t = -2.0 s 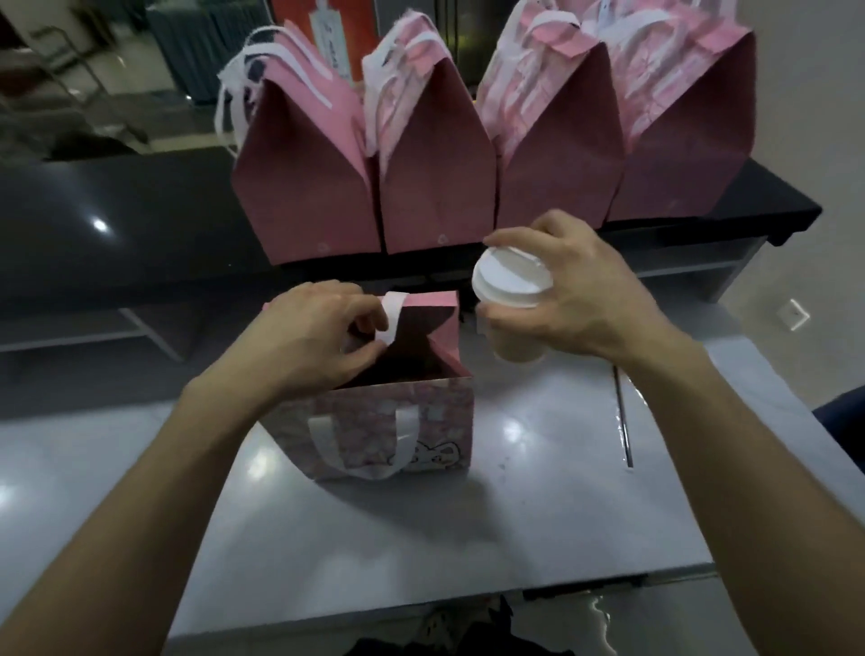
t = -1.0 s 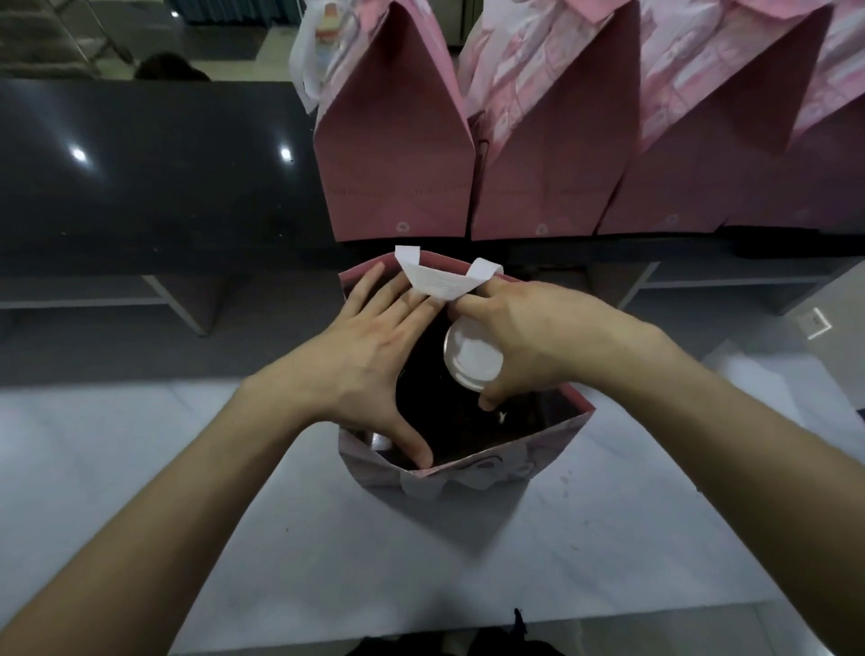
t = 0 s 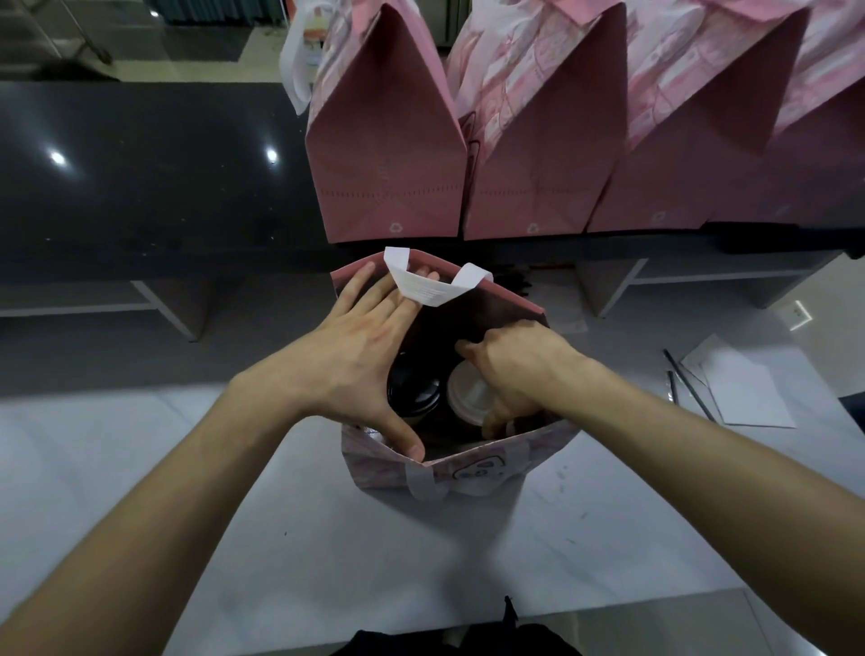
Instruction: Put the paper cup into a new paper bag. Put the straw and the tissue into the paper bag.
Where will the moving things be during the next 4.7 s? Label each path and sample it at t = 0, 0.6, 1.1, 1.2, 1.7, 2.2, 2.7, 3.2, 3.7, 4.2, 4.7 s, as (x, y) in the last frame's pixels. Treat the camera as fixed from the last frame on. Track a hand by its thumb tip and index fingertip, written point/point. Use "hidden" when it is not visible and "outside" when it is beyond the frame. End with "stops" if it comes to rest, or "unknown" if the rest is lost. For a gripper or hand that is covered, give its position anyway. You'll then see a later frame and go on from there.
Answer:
pink bag with cat print and white handles: (449, 399) (445, 397) (388, 396) stops
wrapped black straws: (683, 383) (683, 383) (683, 383) (714, 410) (690, 418) (676, 410) (678, 349) (688, 342) (689, 340) (625, 317) (651, 231)
white tissues: (741, 385) (741, 385) (741, 385) (741, 385) (741, 385) (741, 385) (725, 384) (734, 385) (712, 379) (680, 326) (647, 290)
left hand: (437, 452)/(444, 266) (439, 416)/(449, 285) (625, 376)/(603, 345) (663, 378)/(641, 351) (642, 438)/(639, 440) (668, 403)/(662, 413) (681, 357)/(667, 360) (683, 377)/(678, 361) (694, 371)/(683, 358) (608, 308)/(621, 326) (639, 243)/(630, 256)
right hand: (479, 432)/(460, 343) (479, 396)/(462, 336) (708, 366)/(706, 368) (709, 406)/(720, 408) (687, 448)/(706, 457) (676, 430)/(680, 441) (764, 393)/(759, 396) (773, 375)/(768, 378) (728, 368)/(731, 351) (686, 323)/(676, 325) (643, 286)/(633, 294)

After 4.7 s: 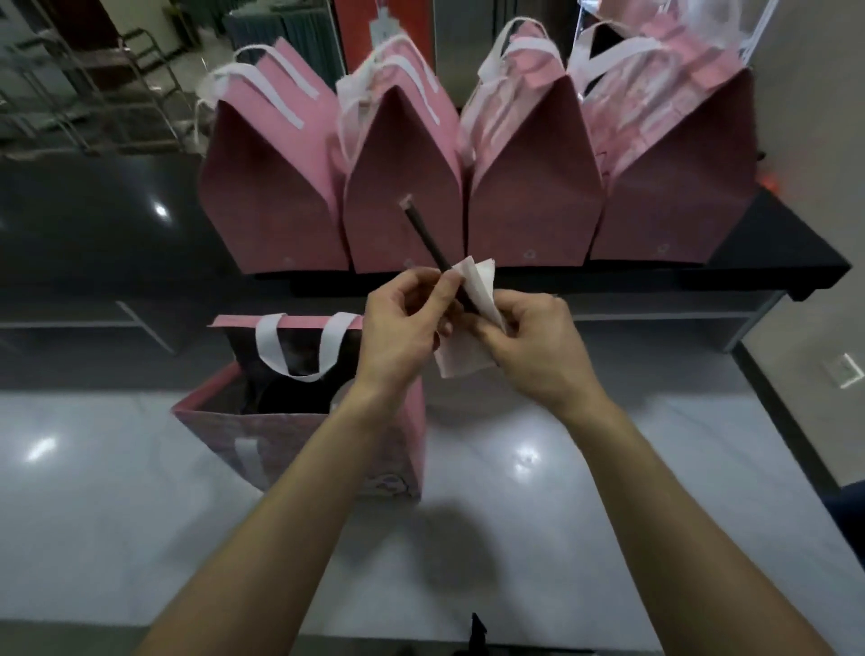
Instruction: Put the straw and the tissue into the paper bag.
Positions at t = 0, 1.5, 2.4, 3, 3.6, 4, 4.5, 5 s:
pink bag with cat print and white handles: (304, 413) (332, 409) (337, 418) (334, 409) (329, 413) (330, 408) (330, 409) (326, 417)
white tissues: (469, 318) (322, 347) hidden hidden hidden hidden hidden hidden
left hand: (454, 275)/(457, 287) (246, 453)/(245, 284) (230, 454)/(244, 377) (256, 380)/(234, 339) (256, 376)/(250, 298) (265, 357)/(256, 327) (259, 356)/(243, 350) (268, 365)/(274, 348)
right hand: (462, 313)/(462, 321) (352, 334)/(341, 319) (379, 425)/(396, 388) (381, 384)/(408, 353) (390, 376)/(396, 344) (398, 367)/(393, 337) (411, 371)/(399, 352) (381, 376)/(389, 353)

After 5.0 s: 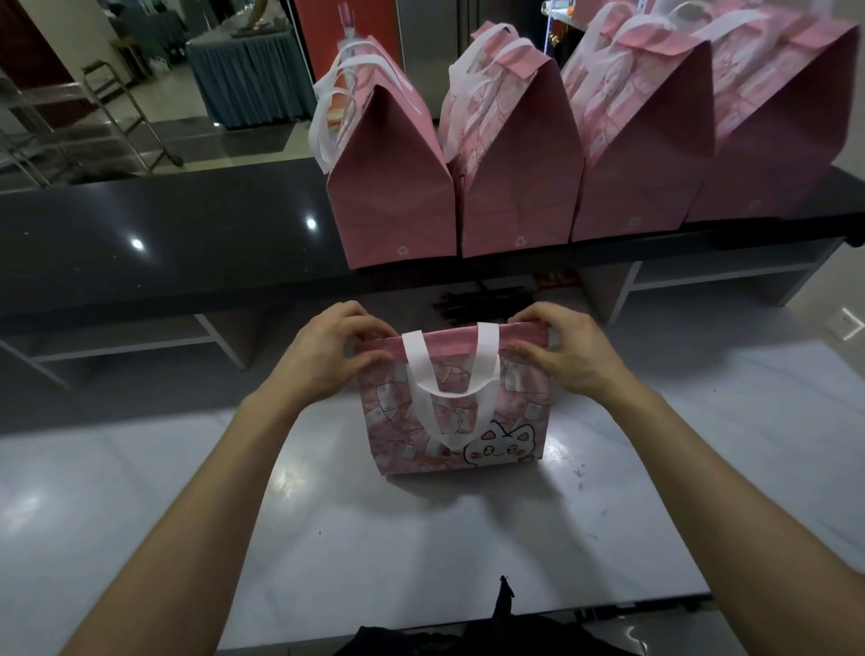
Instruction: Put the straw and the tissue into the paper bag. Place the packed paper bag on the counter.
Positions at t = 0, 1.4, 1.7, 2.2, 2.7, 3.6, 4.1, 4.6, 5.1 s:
pink bag with cat print and white handles: (456, 399) (452, 404) (454, 406) (439, 402) (450, 398) (393, 431) (398, 435) (381, 426) (214, 374)
left hand: (388, 355)/(392, 338) (378, 362)/(388, 345) (412, 326)/(427, 293) (529, 342)/(534, 329) (399, 290)/(408, 272) (318, 435)/(328, 394) (364, 310)/(369, 298) (370, 546)/(340, 454) (207, 491)/(157, 419)
right hand: (507, 351)/(513, 328) (511, 351)/(515, 336) (550, 358)/(559, 330) (522, 427)/(514, 418) (529, 375)/(541, 325) (427, 493)/(462, 405) (427, 514)/(453, 421) (424, 516)/(440, 422) (282, 483)/(270, 392)

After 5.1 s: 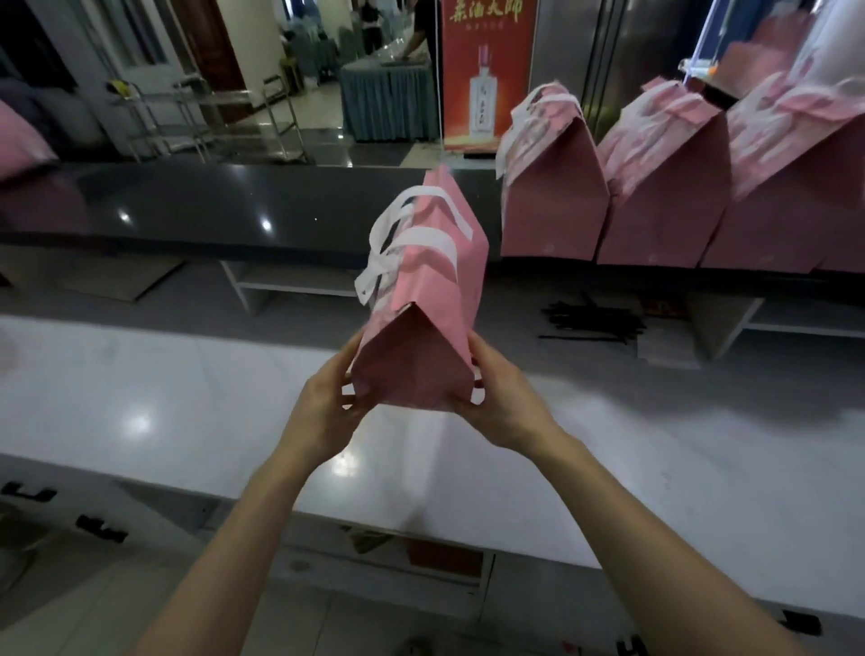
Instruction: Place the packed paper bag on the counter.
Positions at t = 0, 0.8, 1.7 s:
pink bag with cat print and white handles: (422, 300) (435, 196) (456, 183)
left hand: (379, 391)/(367, 327) (409, 262)/(397, 195) (431, 249)/(427, 184)
right hand: (442, 394)/(449, 325) (456, 264)/(489, 229) (480, 347)/(502, 329)

